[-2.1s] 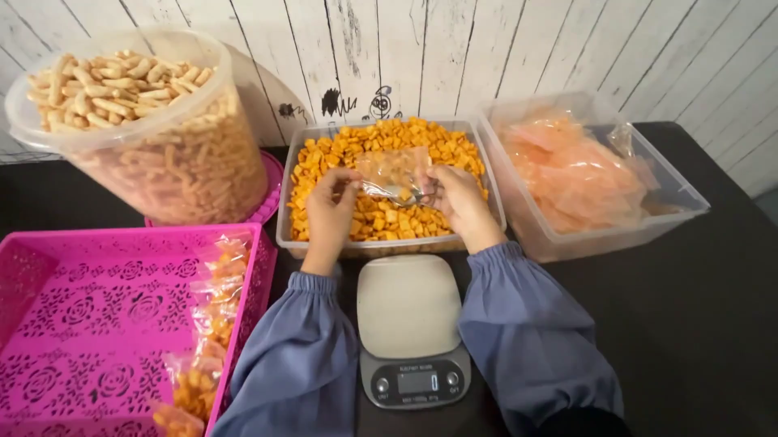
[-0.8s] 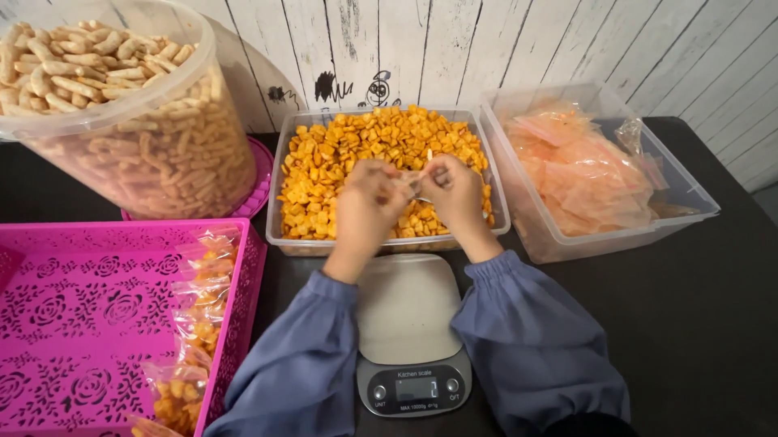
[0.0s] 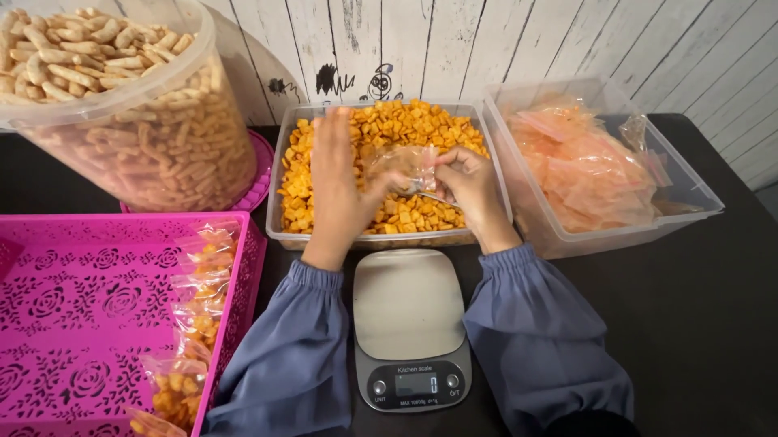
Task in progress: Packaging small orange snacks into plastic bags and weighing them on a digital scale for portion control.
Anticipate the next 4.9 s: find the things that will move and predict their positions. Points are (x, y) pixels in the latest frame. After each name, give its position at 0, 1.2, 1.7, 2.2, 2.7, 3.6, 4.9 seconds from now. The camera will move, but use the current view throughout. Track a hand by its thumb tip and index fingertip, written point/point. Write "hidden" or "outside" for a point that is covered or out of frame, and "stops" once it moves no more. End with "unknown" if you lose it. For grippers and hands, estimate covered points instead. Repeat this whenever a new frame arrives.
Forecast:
small clear zip bag: (401, 169) (358, 178) (352, 176) (360, 183) (360, 183) (343, 169) (361, 182)
metal spoon: (435, 198) (432, 172) (432, 176) (429, 159) (429, 159) (439, 171) (427, 155)
left hand: (405, 176)/(344, 108) (384, 185)/(334, 133) (373, 183)/(333, 141) (383, 203)/(351, 155) (379, 202)/(351, 156) (366, 172)/(316, 136) (388, 196)/(354, 152)
right hand: (438, 173)/(435, 164) (461, 155)/(459, 154) (463, 158)/(451, 167) (478, 133)/(462, 145) (477, 131)/(462, 145) (475, 144)/(466, 160) (469, 132)/(456, 148)

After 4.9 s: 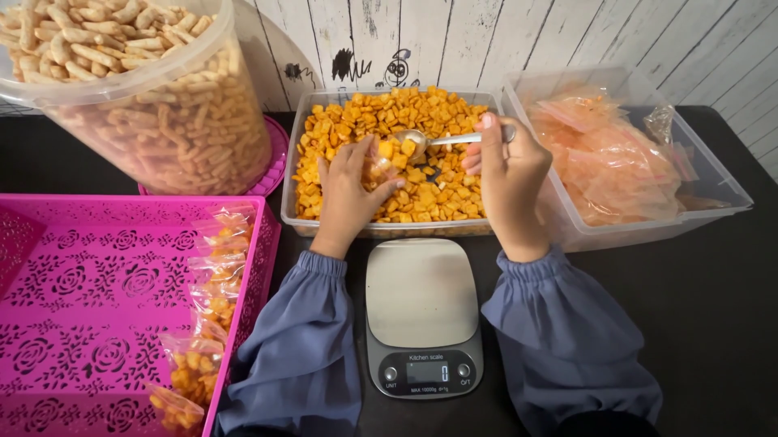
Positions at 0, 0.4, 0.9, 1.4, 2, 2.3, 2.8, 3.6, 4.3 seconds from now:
small clear zip bag: (377, 168) (377, 166) (371, 159) (369, 156) (374, 160) (364, 152) (373, 145) (420, 248) (429, 269)
metal spoon: (447, 140) (445, 143) (457, 128) (458, 159) (436, 135) (458, 141) (435, 185) stops
left hand: (403, 183)/(371, 137) (400, 178)/(367, 136) (395, 166)/(355, 123) (392, 166)/(344, 119) (393, 171)/(354, 124) (383, 160)/(341, 115) (406, 157)/(352, 96) (421, 220)/(415, 213) (367, 243)/(359, 238)
right hand: (492, 117)/(477, 133) (489, 122)/(473, 136) (513, 116)/(496, 127) (504, 137)/(492, 148) (477, 128)/(466, 132) (503, 117)/(492, 130) (432, 151)/(442, 125) (429, 215)/(431, 211) (451, 240)/(447, 240)

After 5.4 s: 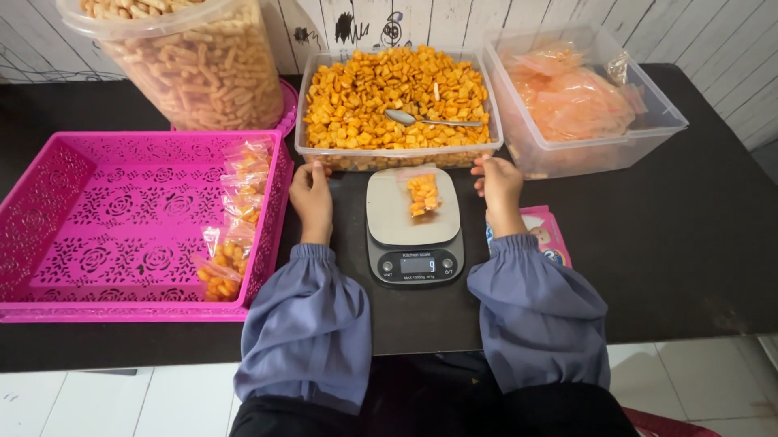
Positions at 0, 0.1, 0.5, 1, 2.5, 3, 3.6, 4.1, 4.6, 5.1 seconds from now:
small clear zip bag: (422, 193) (422, 193) (417, 193) (415, 166) (344, 123) (121, 176) (210, 162) (221, 158) stops
left hand: (316, 163)/(325, 168) (318, 163)/(326, 167) (351, 158)/(349, 156) (409, 152)/(409, 146) (316, 111)/(310, 103) (86, 152)/(93, 145) (190, 148)/(193, 147) (214, 149)/(196, 142) (338, 98)/(325, 73) (418, 123)/(418, 112)
right hand: (485, 157)/(477, 162) (474, 157)/(470, 161) (423, 167)/(424, 165) (416, 142)/(417, 139) (447, 118)/(455, 100) (458, 137)/(465, 126) (458, 139)/(466, 129) (460, 138)/(467, 128) (462, 142)/(469, 129) (470, 140)/(475, 122)

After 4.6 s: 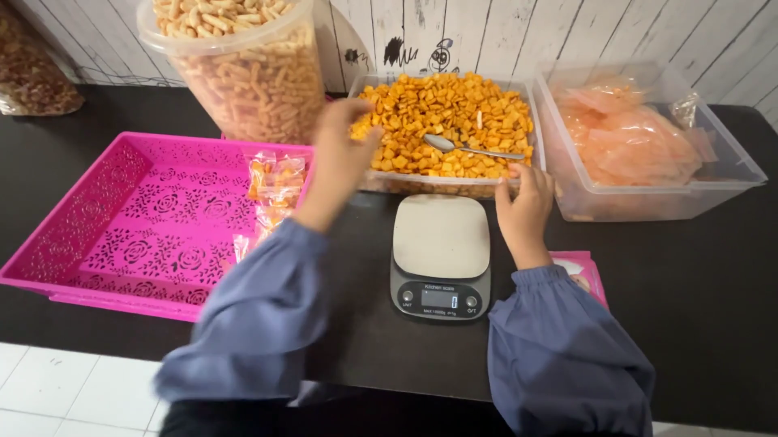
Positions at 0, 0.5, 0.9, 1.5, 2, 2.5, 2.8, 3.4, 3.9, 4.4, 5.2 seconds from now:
small clear zip bag: hidden hidden hidden (681, 129) (516, 166) (481, 169) (480, 136) (434, 90) (422, 93) (442, 100) (437, 123)
spare orange-tinted plastic bags: hidden hidden hidden (671, 136) (528, 114) (501, 116) (542, 118) (623, 122) stops
left hand: (380, 131)/(370, 106) (459, 158)/(460, 147) (372, 149)/(374, 145) (374, 148)/(376, 145) (513, 156)/(494, 128) (468, 147)/(472, 141) (463, 128)/(462, 128) (419, 112)/(423, 109) (430, 125)/(424, 120) (436, 126)/(429, 127) (418, 118)/(394, 94)
right hand: (503, 181)/(512, 169) (512, 181)/(520, 163) (683, 134)/(681, 123) (721, 134)/(721, 125) (549, 152)/(549, 151) (508, 139)/(523, 127) (558, 119)/(572, 110) (482, 112)/(477, 106) (429, 108)/(425, 111) (452, 123)/(445, 111) (457, 129)/(457, 118)

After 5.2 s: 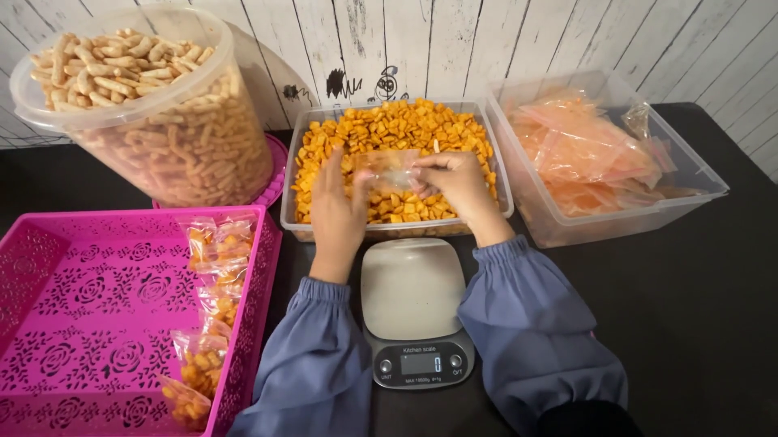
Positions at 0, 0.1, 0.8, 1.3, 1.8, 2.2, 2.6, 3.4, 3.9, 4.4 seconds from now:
metal spoon: (438, 187) (438, 187) (438, 187) (453, 156) (435, 167) (444, 144) (428, 146) (439, 158) (437, 160) (427, 148)
small clear zip bag: (391, 170) (387, 177) (353, 159) (359, 159) (362, 162) (368, 169) (372, 171) (352, 158) (357, 162) (371, 172)
left hand: (370, 170)/(339, 145) (403, 193)/(348, 136) (381, 170)/(341, 134) (387, 179)/(347, 131) (385, 181)/(345, 130) (387, 185)/(358, 143) (391, 189)/(368, 149) (373, 172)/(328, 131) (375, 171)/(341, 137) (390, 187)/(367, 150)
right hand: (414, 173)/(412, 160) (411, 174)/(410, 162) (463, 189)/(469, 182) (481, 143)/(479, 156) (462, 157)/(453, 159) (493, 135)/(484, 138) (466, 133)/(456, 134) (458, 150)/(457, 156) (484, 144)/(474, 151) (465, 132)/(456, 134)

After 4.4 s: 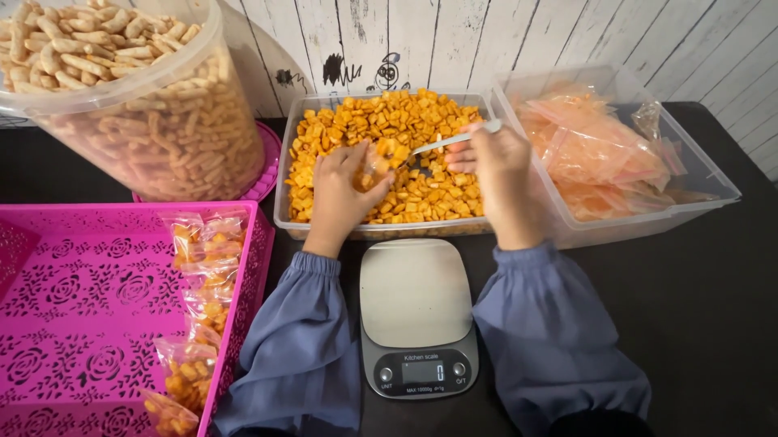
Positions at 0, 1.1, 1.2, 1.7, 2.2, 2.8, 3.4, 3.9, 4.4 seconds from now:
metal spoon: (438, 144) (453, 132) (460, 142) (448, 156) (433, 133) (433, 131) (422, 194) stops
small clear zip bag: (371, 166) (343, 143) (339, 143) (359, 156) (366, 160) (364, 161) (337, 140) (400, 165) (397, 163)
left hand: (391, 183)/(367, 142) (357, 151)/(326, 115) (351, 149)/(317, 112) (382, 166)/(343, 126) (385, 174)/(356, 132) (383, 169)/(352, 130) (362, 141)/(324, 112) (427, 176)/(397, 130) (416, 172)/(382, 131)
right hand: (476, 128)/(465, 129) (498, 119)/(484, 121) (490, 129)/(483, 132) (493, 141)/(482, 146) (476, 124)/(467, 124) (484, 120)/(473, 121) (446, 168)/(449, 172) (403, 167)/(405, 154) (429, 141)/(447, 121)

